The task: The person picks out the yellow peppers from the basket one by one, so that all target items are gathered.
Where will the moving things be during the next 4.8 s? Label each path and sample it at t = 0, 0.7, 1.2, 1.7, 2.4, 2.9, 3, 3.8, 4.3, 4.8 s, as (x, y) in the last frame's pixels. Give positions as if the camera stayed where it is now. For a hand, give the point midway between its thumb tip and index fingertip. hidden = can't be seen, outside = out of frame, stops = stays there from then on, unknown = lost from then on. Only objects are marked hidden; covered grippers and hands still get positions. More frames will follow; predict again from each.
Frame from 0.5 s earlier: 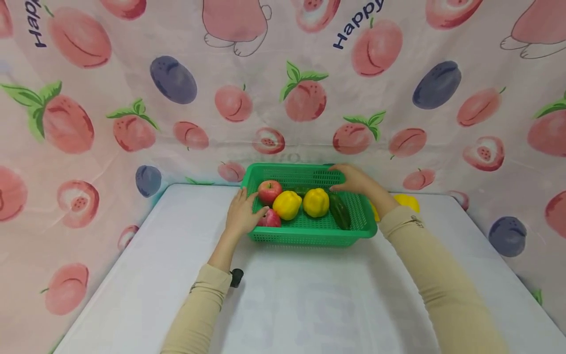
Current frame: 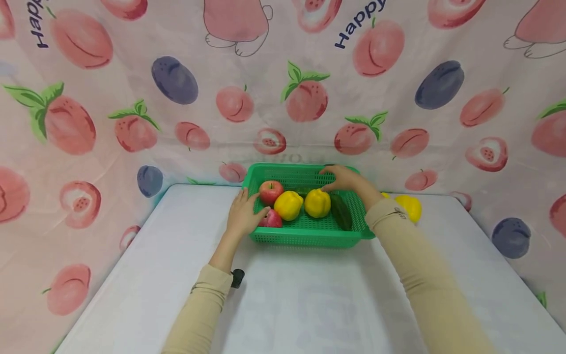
yellow bell pepper: (317, 204) (317, 204) (317, 204) (318, 203) (318, 198) (320, 190) (320, 190) (326, 184) (332, 190) (340, 194)
right hand: (321, 182) (315, 187) (313, 192) (314, 195) (315, 190) (318, 183) (319, 183) (328, 178) (333, 183) (343, 189)

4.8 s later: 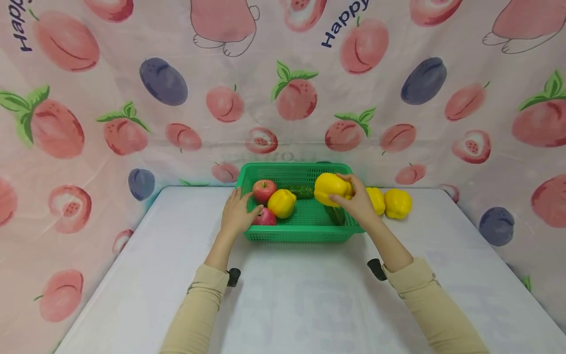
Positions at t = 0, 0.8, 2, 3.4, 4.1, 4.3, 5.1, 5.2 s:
yellow bell pepper: (332, 190) (341, 209) (367, 216) (388, 217) (381, 218) (380, 219) (376, 223) (375, 223)
right hand: (335, 185) (341, 202) (367, 214) (388, 215) (380, 216) (378, 217) (372, 221) (372, 220)

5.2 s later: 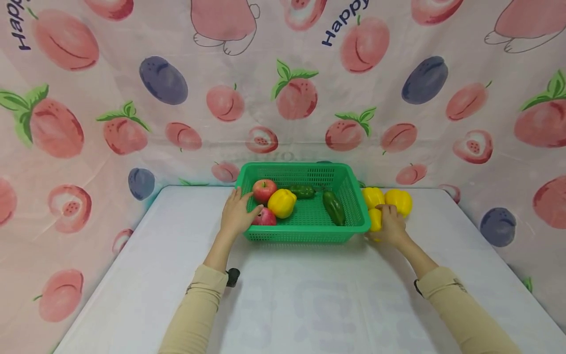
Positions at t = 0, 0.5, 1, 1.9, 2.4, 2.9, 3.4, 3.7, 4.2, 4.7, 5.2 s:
right hand: (373, 220) (372, 220) (373, 221) (372, 221) (379, 211) (376, 206) (371, 199) (362, 195) (344, 192) (330, 194) (320, 195)

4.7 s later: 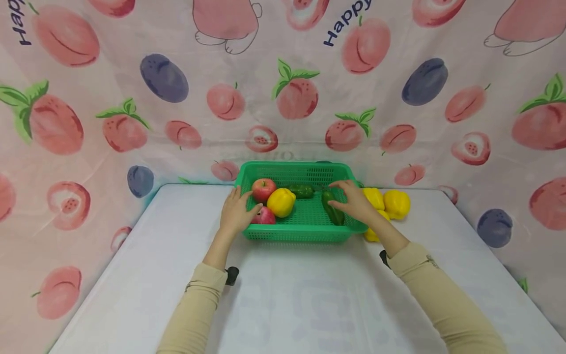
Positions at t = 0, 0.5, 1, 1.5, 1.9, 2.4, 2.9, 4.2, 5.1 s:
right hand: (330, 194) (320, 194) (309, 193) (301, 192) (294, 190) (289, 194) (285, 199) (280, 202) (285, 198)

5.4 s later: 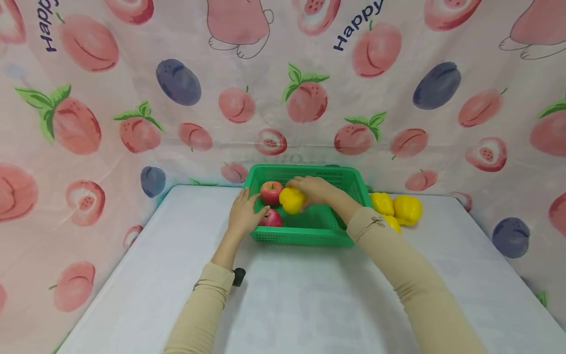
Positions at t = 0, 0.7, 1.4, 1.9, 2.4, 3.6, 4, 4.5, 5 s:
yellow bell pepper: (293, 200) (302, 195) (312, 198) (318, 201) (328, 207) (350, 207) (358, 209) (369, 209) (382, 214)
right hand: (294, 200) (304, 195) (312, 197) (319, 200) (331, 205) (354, 202) (362, 205) (374, 203) (385, 206)

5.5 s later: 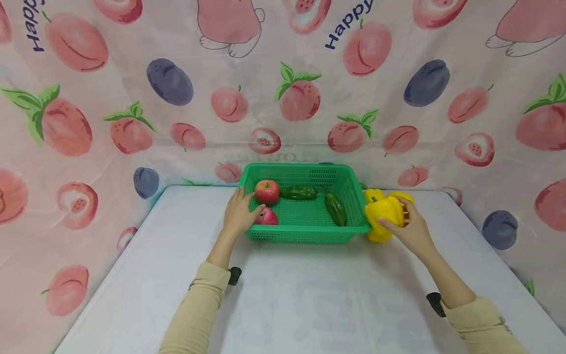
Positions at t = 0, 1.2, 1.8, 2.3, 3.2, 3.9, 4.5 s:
yellow bell pepper: (385, 214) (409, 223) (413, 226) (413, 228) (410, 230) stops
right hand: (389, 207) (413, 216) (417, 219) (417, 222) stops

